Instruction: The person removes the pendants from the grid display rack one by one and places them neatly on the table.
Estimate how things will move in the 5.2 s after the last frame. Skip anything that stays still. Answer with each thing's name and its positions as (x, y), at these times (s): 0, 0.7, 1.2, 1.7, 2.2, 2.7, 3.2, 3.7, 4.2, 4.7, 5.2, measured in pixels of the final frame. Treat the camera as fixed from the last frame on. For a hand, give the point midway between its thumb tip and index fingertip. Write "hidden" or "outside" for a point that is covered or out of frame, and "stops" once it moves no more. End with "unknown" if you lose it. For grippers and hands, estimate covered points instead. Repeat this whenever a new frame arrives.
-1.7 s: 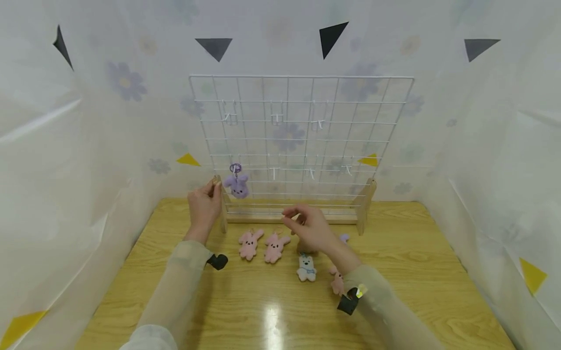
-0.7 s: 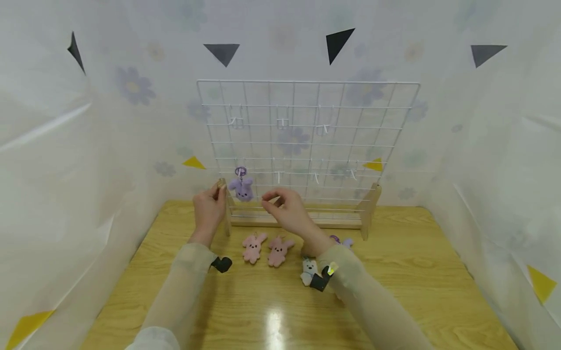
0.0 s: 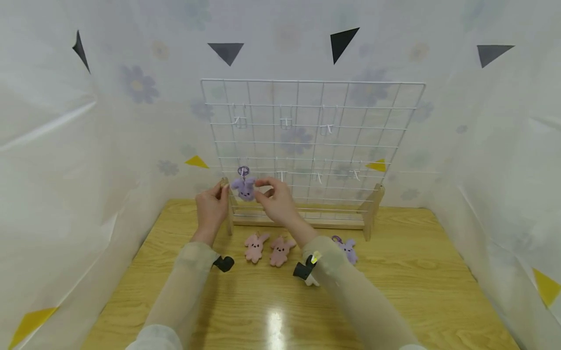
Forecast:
purple plush bunny keychain: (245, 190) (243, 189) (242, 188) (242, 189) (242, 192) (244, 192) (244, 195) (244, 198) (244, 200) (247, 209) (254, 227)
right hand: (256, 188) (249, 174) (248, 173) (246, 173) (247, 172) (248, 171) (248, 174) (248, 177) (248, 179) (251, 187) (260, 205)

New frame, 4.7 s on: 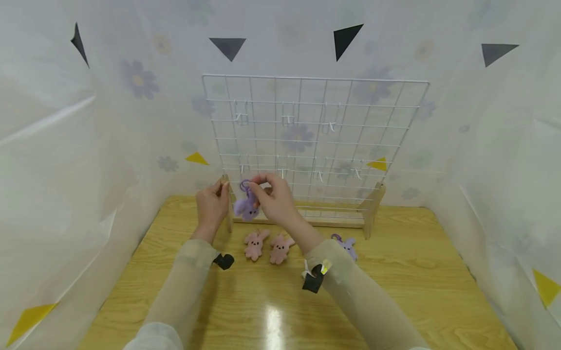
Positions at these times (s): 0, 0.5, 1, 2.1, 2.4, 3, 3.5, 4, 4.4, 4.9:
purple plush bunny keychain: (247, 207) (254, 225) (264, 235) (278, 264) (278, 273) (279, 289) (277, 291) (277, 286) stops
right hand: (252, 185) (261, 203) (272, 215) (285, 249) (286, 258) (285, 274) (285, 275) (281, 264) stops

